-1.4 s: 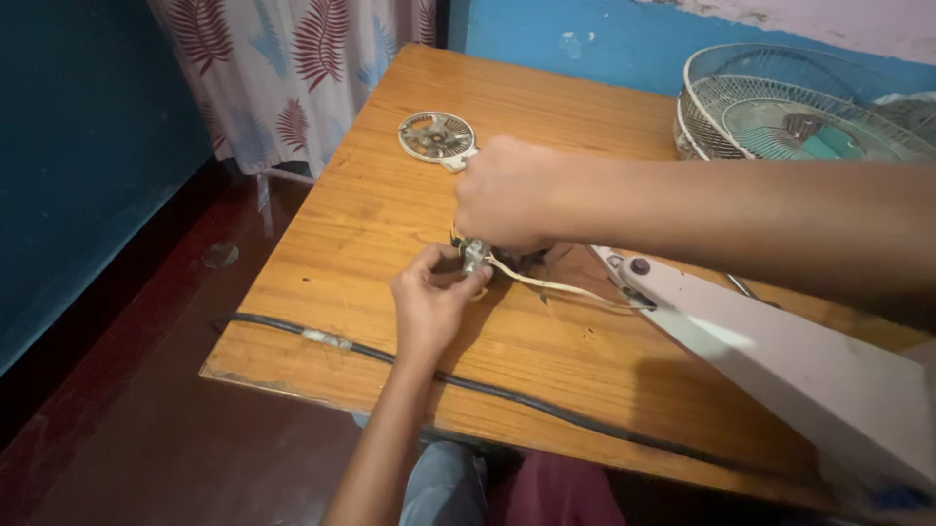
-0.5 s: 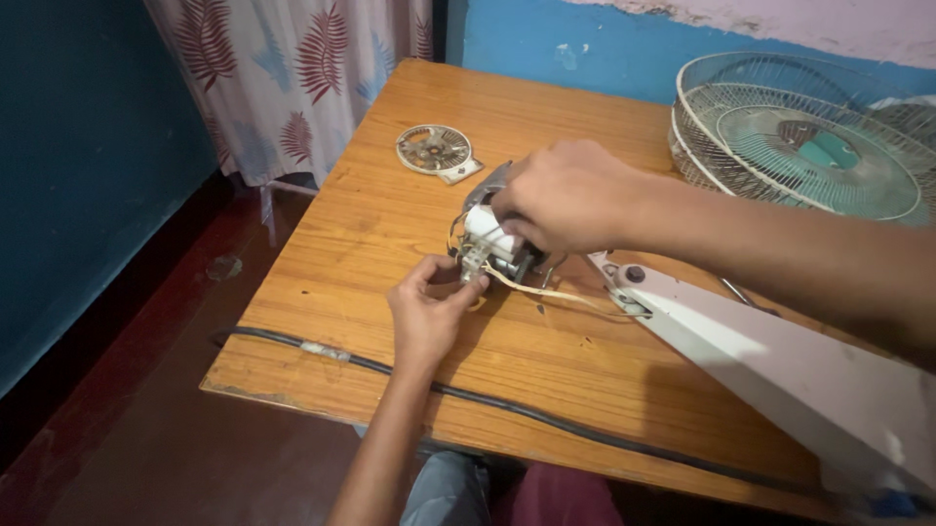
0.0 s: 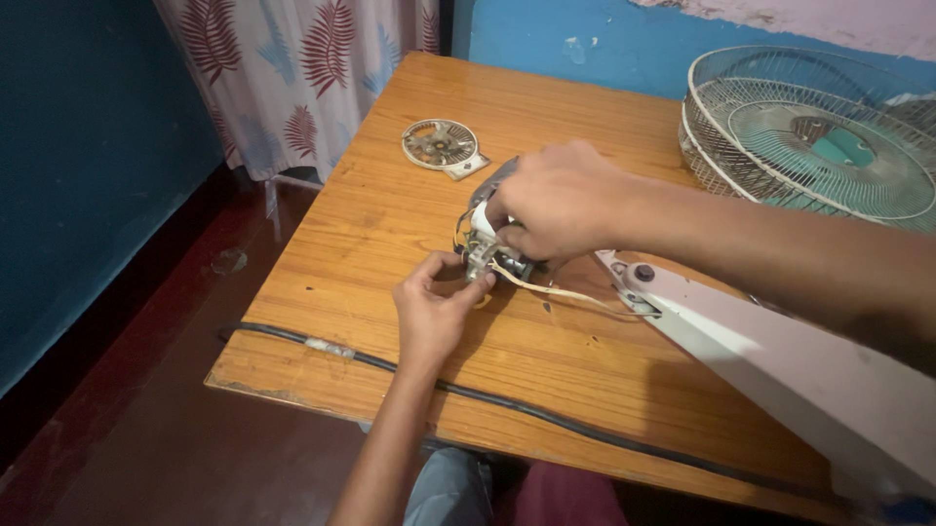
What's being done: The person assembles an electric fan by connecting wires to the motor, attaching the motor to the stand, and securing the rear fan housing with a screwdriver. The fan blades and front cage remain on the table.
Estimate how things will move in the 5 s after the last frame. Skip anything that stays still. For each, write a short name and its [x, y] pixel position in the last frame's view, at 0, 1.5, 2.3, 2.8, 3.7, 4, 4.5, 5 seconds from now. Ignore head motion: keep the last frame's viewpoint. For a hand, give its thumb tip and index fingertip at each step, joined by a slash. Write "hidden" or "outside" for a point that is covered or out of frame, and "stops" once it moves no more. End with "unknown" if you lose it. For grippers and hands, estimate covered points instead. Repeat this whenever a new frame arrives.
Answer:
white fan stand with motor: [728, 339] [730, 340] [730, 341] [756, 355] stops
left hand: [491, 274]/[475, 270] [492, 276]/[472, 273] [485, 275]/[470, 268] [470, 276]/[437, 237] [485, 247]/[470, 239] [473, 230]/[485, 220] [498, 221]/[486, 208] [507, 220]/[507, 193]
right hand: [511, 238]/[512, 233] [499, 247]/[517, 226] [499, 252]/[501, 242] [490, 260]/[491, 238] [439, 217]/[474, 187] [453, 222]/[476, 190] [478, 201]/[491, 176] [494, 197]/[503, 166]

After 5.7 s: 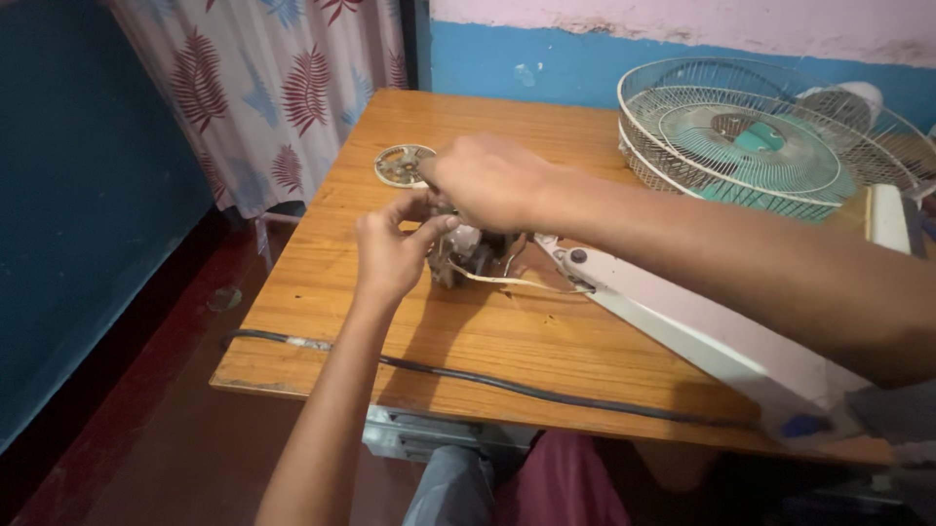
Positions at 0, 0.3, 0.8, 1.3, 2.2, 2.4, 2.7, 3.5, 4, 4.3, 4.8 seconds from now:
white fan stand with motor: [668, 313] [668, 313] [668, 313] [668, 313] [668, 313] [668, 313] [668, 313] [658, 309] [652, 297] stops
left hand: [451, 219]/[442, 204] [444, 216]/[454, 206] [448, 213]/[432, 192] [442, 222]/[433, 207] [442, 219]/[443, 205] [443, 226]/[434, 212] [444, 230]/[424, 219] [451, 265]/[437, 256] [448, 267]/[436, 262] [448, 266]/[434, 261] [442, 264]/[431, 254]
right hand: [451, 202]/[446, 189] [437, 207]/[439, 199] [441, 207]/[435, 202] [433, 204]/[434, 183] [449, 213]/[435, 197] [438, 235]/[421, 215] [429, 231]/[419, 203] [453, 223]/[471, 205] [452, 223]/[425, 222] [424, 231]/[443, 214] [419, 238]/[401, 227]

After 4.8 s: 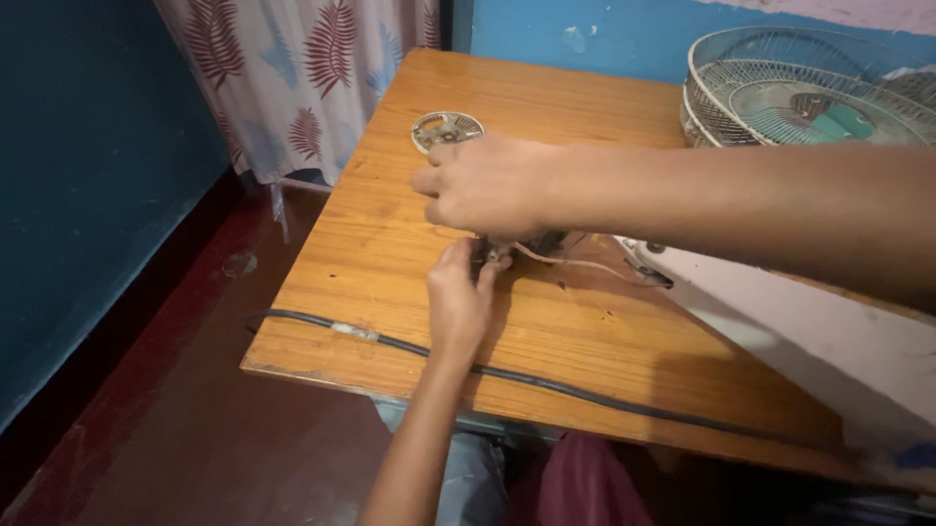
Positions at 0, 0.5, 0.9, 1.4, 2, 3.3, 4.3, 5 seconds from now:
white fan stand with motor: [743, 311] [746, 309] [742, 308] [744, 310] [736, 325] [755, 313] [755, 313] [789, 325]
green-handled screwdriver: hidden hidden hidden hidden [534, 192] [814, 299] [830, 334] outside
left hand: [497, 258]/[484, 246] [503, 258]/[482, 250] [501, 256]/[484, 249] [502, 256]/[485, 247] [502, 256]/[479, 254] [521, 252]/[519, 238] [514, 254]/[515, 241] [729, 297]/[709, 306]
right hand: [479, 229]/[458, 216] [507, 202]/[506, 185] [521, 207]/[514, 188] [497, 203]/[496, 192] [506, 229]/[514, 180] [784, 312]/[789, 310] [803, 347]/[798, 338] outside

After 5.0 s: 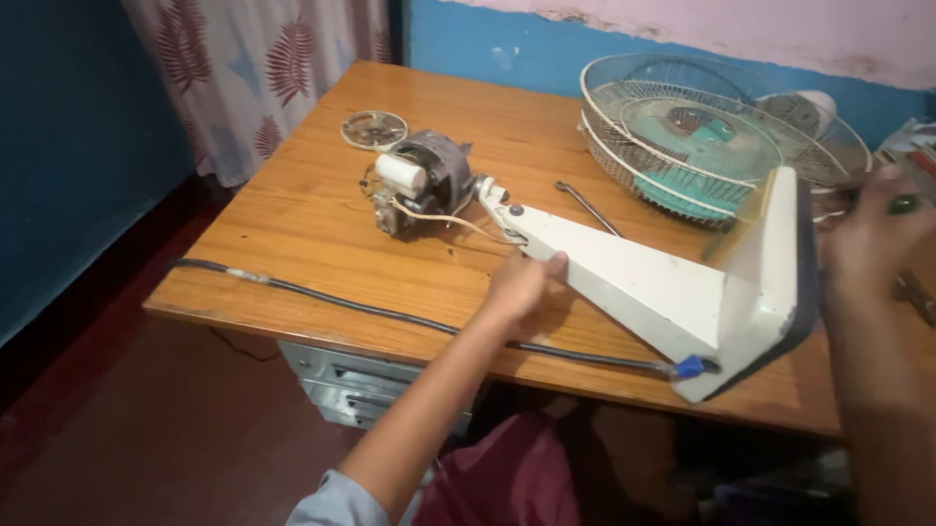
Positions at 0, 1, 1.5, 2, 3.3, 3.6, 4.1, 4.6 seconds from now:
white fan stand with motor: [589, 263] [575, 259] [530, 228] [526, 148] [474, 98] stops
green-handled screwdriver: [898, 205] [855, 172] [826, 150] [674, 212] [413, 328] [384, 334] [408, 330] [413, 304]
left hand: [564, 252]/[559, 266] [554, 206]/[519, 222] [510, 179]/[519, 193] [509, 119]/[513, 126] [496, 57]/[489, 33] [494, 56]/[488, 29] [497, 58]/[487, 23] [504, 60]/[493, 17]
right hand: [881, 174]/[863, 183] [791, 142]/[749, 165] [777, 146]/[770, 131] [669, 145]/[661, 126] [410, 283]/[414, 267] [383, 298]/[383, 274] [408, 309]/[400, 283] [407, 304]/[406, 271]

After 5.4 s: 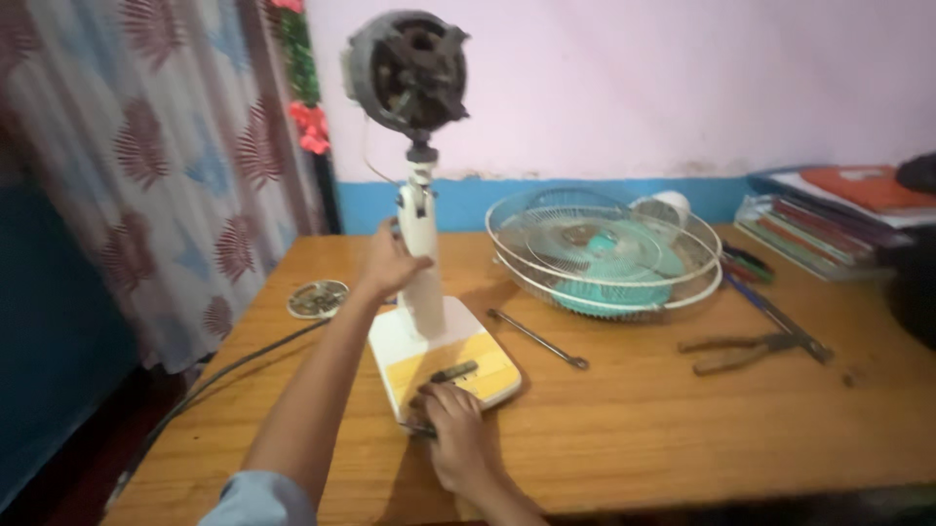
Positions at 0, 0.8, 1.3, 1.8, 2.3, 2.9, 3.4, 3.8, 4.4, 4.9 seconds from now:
green-handled screwdriver: [418, 428] [442, 422] [464, 414] [561, 293] [583, 294] [587, 304] [466, 340] [406, 370] [412, 370] [410, 383]
left hand: [431, 260]/[397, 218] [458, 216]/[457, 188] [587, 391]/[629, 362] [548, 417]/[574, 382] [574, 373]/[592, 340] [452, 358]/[433, 318] [347, 350]/[324, 335] [309, 330]/[306, 342] [346, 299]/[337, 288] [342, 315]/[346, 316]
right hand: [429, 424]/[420, 397] [430, 414]/[433, 403] [450, 408]/[453, 399] [546, 288]/[558, 284] [583, 304]/[585, 280] [586, 308]/[589, 284] [452, 338]/[456, 331] [393, 360]/[408, 364] [399, 362]/[413, 367] [397, 372]/[413, 377]

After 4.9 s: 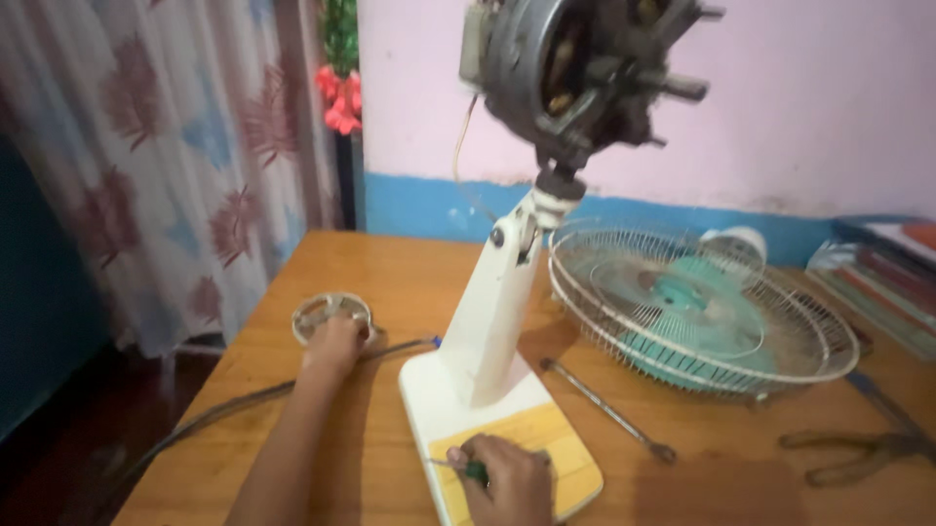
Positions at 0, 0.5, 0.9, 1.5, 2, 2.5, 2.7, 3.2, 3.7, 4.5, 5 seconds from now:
green-handled screwdriver: [468, 469] [467, 471] [469, 473] [470, 463] [474, 461] [470, 467] [466, 466] [695, 265] [772, 106] outside outside
round slotted motor cover plate: [332, 319] [333, 320] [334, 325] [339, 324] [339, 323] [340, 318] [300, 246] [627, 206] [715, 103] [886, 77] [851, 194]
left hand: [361, 334]/[364, 334] [356, 342]/[358, 346] [352, 348]/[355, 340] [314, 329]/[325, 331] [311, 331]/[295, 344] [324, 309]/[316, 325] [290, 261]/[289, 267] [516, 179]/[480, 195] [652, 121]/[607, 134] [667, 157]/[592, 114] [682, 219]/[671, 193]
right hand: [452, 451]/[470, 460] [452, 455]/[471, 461] [452, 456]/[473, 464] [455, 457]/[472, 458] [456, 450]/[475, 457] [451, 453]/[473, 465] [452, 457]/[468, 461] [666, 247]/[644, 250] [731, 100]/[709, 114] [918, 86]/[901, 124] [881, 203]/[866, 166]

